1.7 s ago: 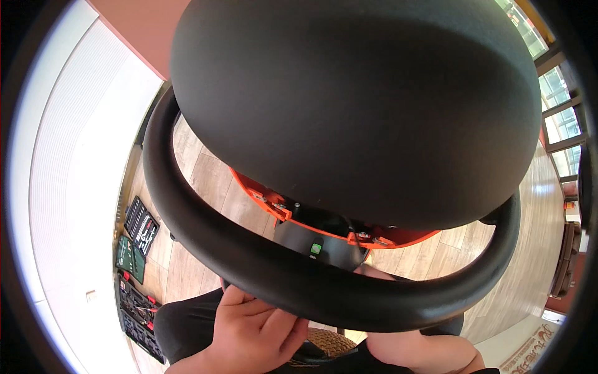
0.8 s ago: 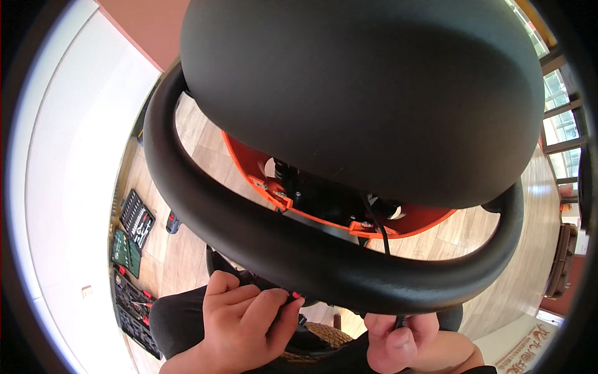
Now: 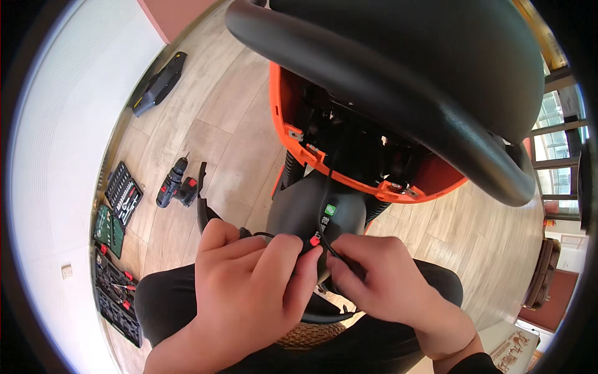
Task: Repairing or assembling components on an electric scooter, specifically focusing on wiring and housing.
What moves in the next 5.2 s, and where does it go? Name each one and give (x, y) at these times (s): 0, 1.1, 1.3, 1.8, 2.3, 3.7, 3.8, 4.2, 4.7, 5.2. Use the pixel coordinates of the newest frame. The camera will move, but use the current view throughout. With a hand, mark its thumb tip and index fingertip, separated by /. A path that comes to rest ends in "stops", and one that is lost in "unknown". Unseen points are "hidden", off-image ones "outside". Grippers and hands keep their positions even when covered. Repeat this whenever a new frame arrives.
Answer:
black tail light panel with lead: (294, 295) (277, 297) (274, 296) (273, 296) (265, 294) (266, 295) (267, 293) (282, 279) (286, 275) (304, 293)
left hand: (306, 254)/(292, 264) (282, 222)/(264, 232) (273, 218)/(259, 230) (272, 218)/(256, 228) (260, 218)/(246, 233) (259, 217)/(242, 234) (260, 217)/(244, 231) (278, 205)/(262, 219) (280, 208)/(266, 219) (291, 262)/(286, 258)
right hand: (333, 265)/(343, 263) (313, 103)/(305, 80) (315, 106)/(321, 99) (328, 97)/(349, 97) (313, 103)/(310, 90) (340, 87)/(336, 85) (342, 88)/(337, 86) (342, 97)/(337, 96) (362, 140)/(342, 135) (372, 279)/(376, 251)

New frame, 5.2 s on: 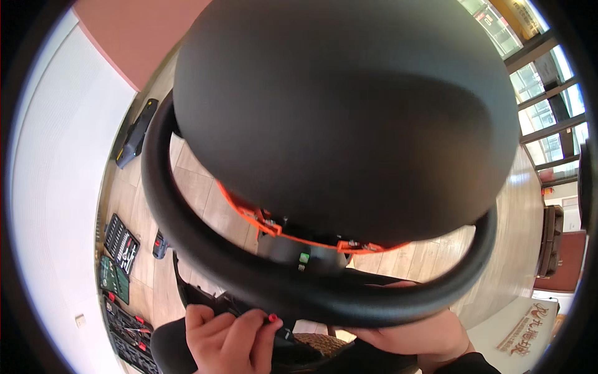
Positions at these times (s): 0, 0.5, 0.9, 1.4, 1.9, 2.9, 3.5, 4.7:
black tail light panel with lead: (278, 341) (185, 293) (246, 281) (267, 299) (281, 350) (274, 356) (266, 352) (294, 315)
left hand: (266, 318)/(260, 317) (256, 320)/(252, 318) (255, 323)/(253, 317) (249, 322)/(253, 306) (264, 314)/(261, 313) (267, 314)/(255, 319) (260, 310)/(249, 316) (283, 262)/(278, 267)
right hand: (338, 324)/(340, 299) (336, 313)/(347, 303) (354, 284)/(355, 266) (352, 269)/(352, 245) (344, 272)/(354, 239) (304, 200)/(302, 185) (303, 181)/(297, 168) (315, 232)/(306, 222)

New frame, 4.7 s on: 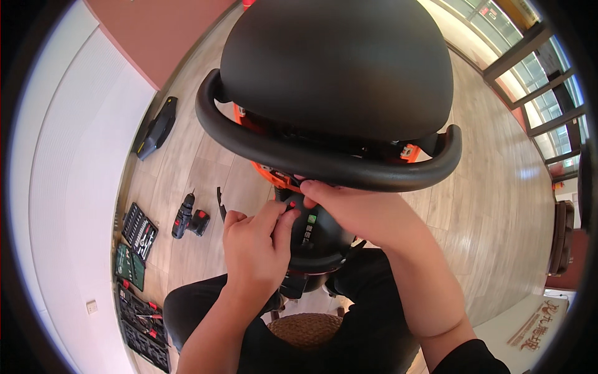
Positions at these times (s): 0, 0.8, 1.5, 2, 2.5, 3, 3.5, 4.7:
black tail light panel with lead: (297, 264) (298, 269) (297, 268) (287, 272) (280, 276) stops
black scooter cable with connector: (304, 185) (305, 186) (299, 182) (293, 194) (292, 202) (291, 200) (292, 198) (289, 203)
left hand: (289, 213)/(284, 218) (291, 216)/(286, 216) (288, 218)/(284, 219) (281, 218)/(278, 218) (277, 227)/(276, 226) (274, 224)/(272, 223) (276, 225)/(272, 227) (276, 222)/(274, 222)
right hand: (313, 178)/(307, 171) (313, 185)/(298, 178) (308, 195)/(294, 171) (296, 201)/(282, 190) (297, 219)/(278, 191) (298, 226)/(277, 179) (295, 222)/(278, 171) (291, 212)/(284, 184)

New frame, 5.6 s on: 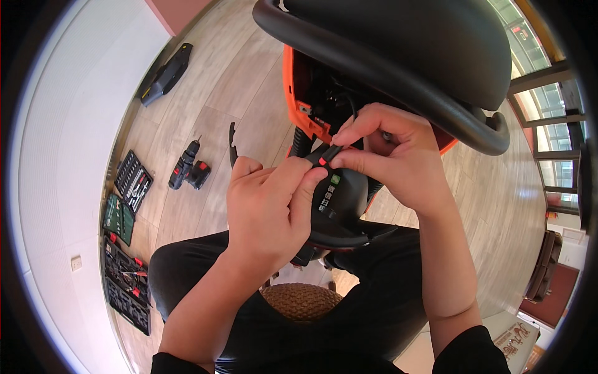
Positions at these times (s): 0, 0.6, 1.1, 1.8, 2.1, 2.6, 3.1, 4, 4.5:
black tail light panel with lead: (316, 236) (315, 232) (323, 236) (310, 252) (308, 277) (229, 347) (195, 289) (222, 266) (237, 253)
black scooter cable with connector: (333, 152) (331, 154) (359, 126) hidden hidden hidden hidden hidden hidden
left hand: (316, 170)/(309, 180) (315, 174)/(309, 179) (323, 172)/(314, 181) (318, 187)/(310, 187) (331, 221)/(333, 202) (92, 313)/(131, 251) (79, 182)/(77, 166) unknown
right hand: (338, 163)/(344, 143) (344, 160)/(342, 147) (358, 142)/(358, 122) (337, 205)/(321, 187) (364, 208)/(363, 197) (373, 238)/(366, 232) (350, 273)/(340, 266) (329, 263)/(331, 234) (283, 283)/(294, 235)

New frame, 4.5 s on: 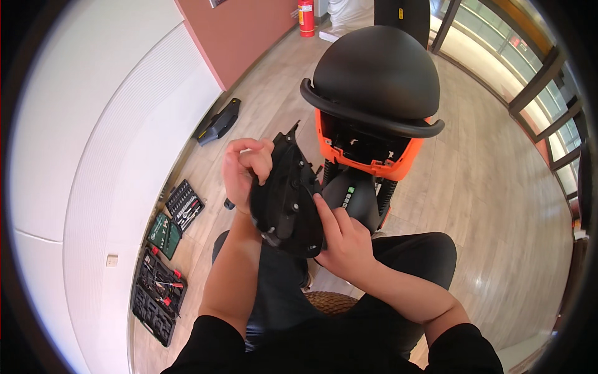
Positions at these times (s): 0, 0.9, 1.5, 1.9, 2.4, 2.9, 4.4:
black tail light panel with lead: (288, 198) (340, 206) (345, 212) (331, 217) (328, 209) (330, 205) (356, 173)
left hand: (221, 153)/(257, 145) (336, 272)/(343, 232) (348, 295)/(350, 257) (256, 239)/(252, 184) (298, 183)/(324, 177) (285, 169)/(315, 164) (289, 160)/(316, 148)
right hand: (312, 244)/(319, 198) (361, 222)/(375, 190) (373, 219)/(380, 194) (369, 226)/(367, 210) (369, 222)/(364, 205) (361, 220)/(359, 202) (375, 206)/(371, 181)

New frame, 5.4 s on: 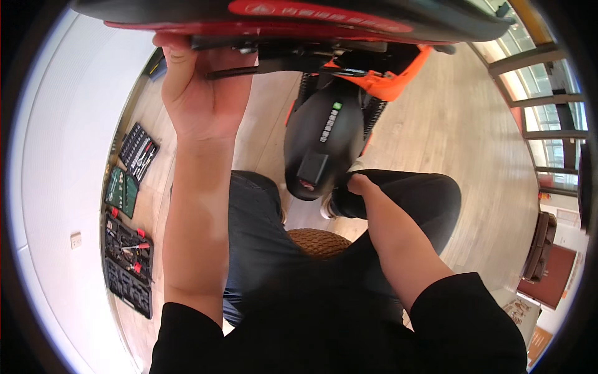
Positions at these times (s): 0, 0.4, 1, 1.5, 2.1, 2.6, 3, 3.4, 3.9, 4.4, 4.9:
black tail light panel with lead: (304, 28) (275, 46) (241, 53) (197, 68) (127, 233) (193, 311) (242, 315) (347, 322) (349, 318) (346, 323) (344, 333)
left hand: (140, 58)/(162, 24) (135, 64)/(150, 35) (110, 73)/(129, 39) (98, 85)/(116, 56) (110, 258)/(108, 230) (149, 331)/(151, 321) (154, 325)/(170, 299) outside/(225, 361) (346, 344)/(286, 345) (355, 344)/(295, 364) (232, 367)/(268, 331)
right hand: (337, 183)/(336, 182) (322, 190)/(323, 187) (285, 183)/(280, 173) (268, 211)/(266, 210) (316, 215)/(311, 220) (306, 333)/(286, 284) (311, 336)/(295, 299) (344, 342)/(352, 324) (349, 327)/(354, 319) (359, 329)/(356, 304) (390, 336)/(381, 311)

